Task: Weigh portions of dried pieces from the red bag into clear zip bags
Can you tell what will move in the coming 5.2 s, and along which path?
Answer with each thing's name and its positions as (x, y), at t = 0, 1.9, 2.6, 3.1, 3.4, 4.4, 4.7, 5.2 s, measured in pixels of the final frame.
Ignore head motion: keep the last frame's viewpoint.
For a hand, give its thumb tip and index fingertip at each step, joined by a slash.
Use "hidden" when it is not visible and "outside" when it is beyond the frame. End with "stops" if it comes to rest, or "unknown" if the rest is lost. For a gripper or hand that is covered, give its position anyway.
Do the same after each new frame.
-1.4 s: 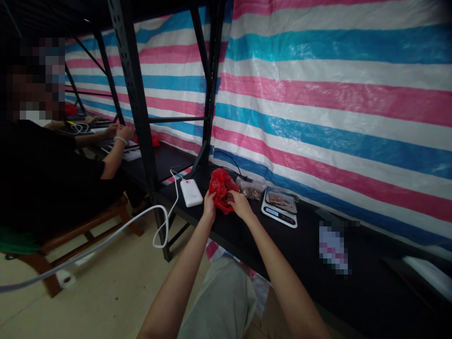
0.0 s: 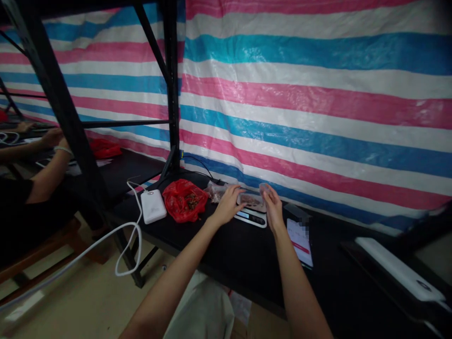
small clear plastic cup: (264, 189) (281, 201) (275, 207) (274, 198) (263, 198) (262, 200) (269, 196) (273, 205)
left hand: (246, 206)/(246, 194) (253, 200)/(254, 190) (201, 220)/(201, 222) (244, 197)/(243, 193) (259, 195)/(260, 189) (263, 208)/(261, 195) (262, 198)/(261, 190) (260, 202)/(258, 185)
right hand: (264, 194)/(266, 186) (280, 199)/(286, 193) (273, 209)/(278, 205) (272, 197)/(271, 193) (263, 195)/(261, 196) (266, 200)/(265, 201) (273, 197)/(268, 193) (272, 208)/(275, 201)

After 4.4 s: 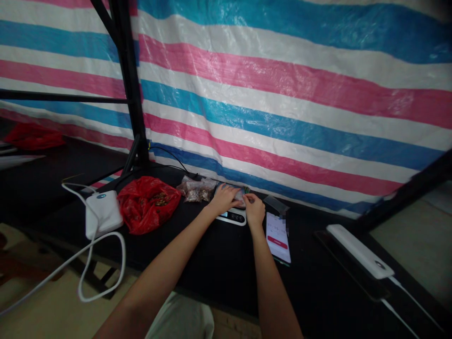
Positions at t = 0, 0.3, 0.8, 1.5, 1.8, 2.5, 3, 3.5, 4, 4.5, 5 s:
small clear plastic cup: (242, 195) (248, 192) (253, 200) (199, 210) (193, 222) (167, 240) (165, 240) (247, 194) (237, 194) (241, 188) (250, 194)
left hand: (242, 204)/(241, 190) (241, 194)/(240, 185) (239, 199)/(236, 180) (160, 235)/(168, 232) (162, 236)/(170, 226) (153, 220)/(159, 215) (155, 221)/(161, 218) (203, 205)/(204, 199) (242, 203)/(242, 189) (241, 194)/(243, 184) (234, 189)/(234, 180)
right hand: (246, 196)/(244, 196) (253, 192)/(247, 188) (251, 203)/(255, 195) (198, 214)/(196, 202) (191, 225)/(187, 216) (160, 249)/(156, 237) (158, 249)/(153, 242) (243, 190)/(247, 188) (244, 193)/(245, 191) (243, 186)/(245, 184) (252, 188)/(252, 191)

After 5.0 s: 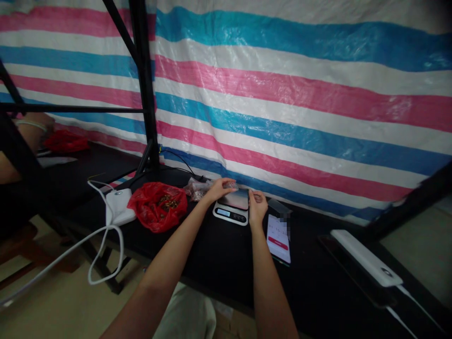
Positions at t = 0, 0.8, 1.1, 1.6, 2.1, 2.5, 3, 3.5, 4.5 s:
small clear plastic cup: (251, 195) (224, 193) (154, 212) (179, 212) (183, 206) (181, 205) (222, 194) (254, 189) (247, 185)
left hand: (236, 190)/(236, 182) (181, 189)/(180, 169) (163, 196)/(166, 192) (171, 201)/(171, 201) (176, 191)/(180, 192) (172, 191)/(177, 191) (163, 185)/(173, 176) (244, 203)/(244, 187) (242, 189)/(245, 188)
right hand: (253, 189)/(254, 193) (219, 194)/(226, 181) (152, 216)/(155, 203) (180, 217)/(181, 209) (181, 212)/(179, 205) (178, 211)/(179, 200) (222, 196)/(227, 186) (254, 192)/(258, 186) (250, 189)/(253, 182)

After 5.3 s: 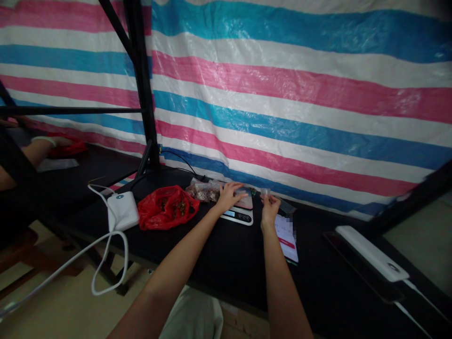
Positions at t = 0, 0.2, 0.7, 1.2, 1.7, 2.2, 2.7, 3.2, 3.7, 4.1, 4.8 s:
small clear plastic cup: (266, 194) (266, 194) (267, 196) (261, 198) (261, 203) stops
clear zip bag of dried pieces: (242, 199) (239, 198) (239, 198) (239, 198) (239, 198) (239, 198) (236, 195) (232, 197) (240, 196) (247, 196) (251, 195)
left hand: (246, 194)/(245, 186) (232, 180)/(234, 175) (233, 182)/(234, 183) (233, 183)/(234, 183) (233, 183)/(233, 183) (230, 182)/(231, 182) (231, 180)/(229, 177) (235, 185)/(237, 183) (242, 192)/(243, 192) (248, 201)/(247, 186) (249, 197)/(250, 194)
right hand: (266, 193)/(270, 194) (268, 193)/(276, 189) (266, 196)/(269, 193) (259, 200)/(263, 195) (260, 204)/(267, 198) (256, 195)/(255, 196) (241, 197)/(242, 198) (242, 194)/(240, 193) (253, 190)/(252, 190) (253, 190)/(253, 190) (257, 187)/(256, 184)

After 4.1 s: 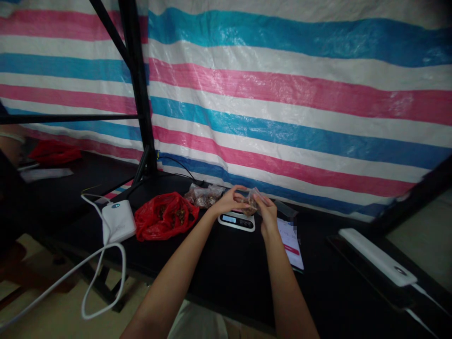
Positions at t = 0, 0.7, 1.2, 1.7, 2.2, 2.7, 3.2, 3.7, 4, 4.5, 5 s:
clear zip bag of dried pieces: (248, 202) (252, 201) (252, 203) (250, 202) (216, 209) (219, 213) (217, 212) (222, 210) (225, 212) (218, 215) (218, 216)
left hand: (249, 207)/(248, 191) (250, 203)/(251, 200) (249, 199)/(250, 199) (249, 196)/(246, 198) (214, 203)/(213, 205) (217, 204)/(216, 204) (213, 201)/(213, 201) (215, 200)/(214, 203) (218, 203)/(216, 203) (213, 201)/(212, 203) (213, 200)/(212, 202)
right hand: (253, 195)/(254, 195) (258, 192)/(257, 189) (260, 191)/(258, 190) (257, 192)/(256, 189) (231, 203)/(230, 202) (230, 205)/(229, 202) (230, 204)/(228, 205) (232, 202)/(231, 203) (234, 202)/(232, 203) (230, 203)/(228, 205) (230, 203)/(228, 206)

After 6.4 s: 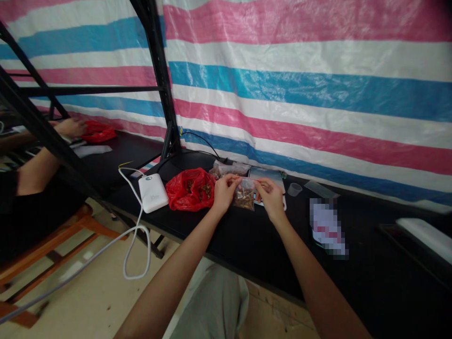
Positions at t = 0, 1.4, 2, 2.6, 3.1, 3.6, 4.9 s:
clear zip bag of dried pieces: (245, 194) (247, 196) (247, 197) (249, 196) (248, 193) (248, 194) (235, 173)
left hand: (242, 178)/(241, 179) (244, 183)/(244, 185) (248, 184)/(247, 184) (247, 183)/(247, 183) (244, 181)/(248, 180) (241, 182)/(246, 175) (233, 186)/(240, 187)
right hand: (254, 181)/(255, 182) (250, 185)/(250, 187) (252, 185)/(254, 188) (253, 184)/(252, 184) (255, 181)/(252, 183) (255, 182)/(254, 185) (326, 195)/(338, 196)

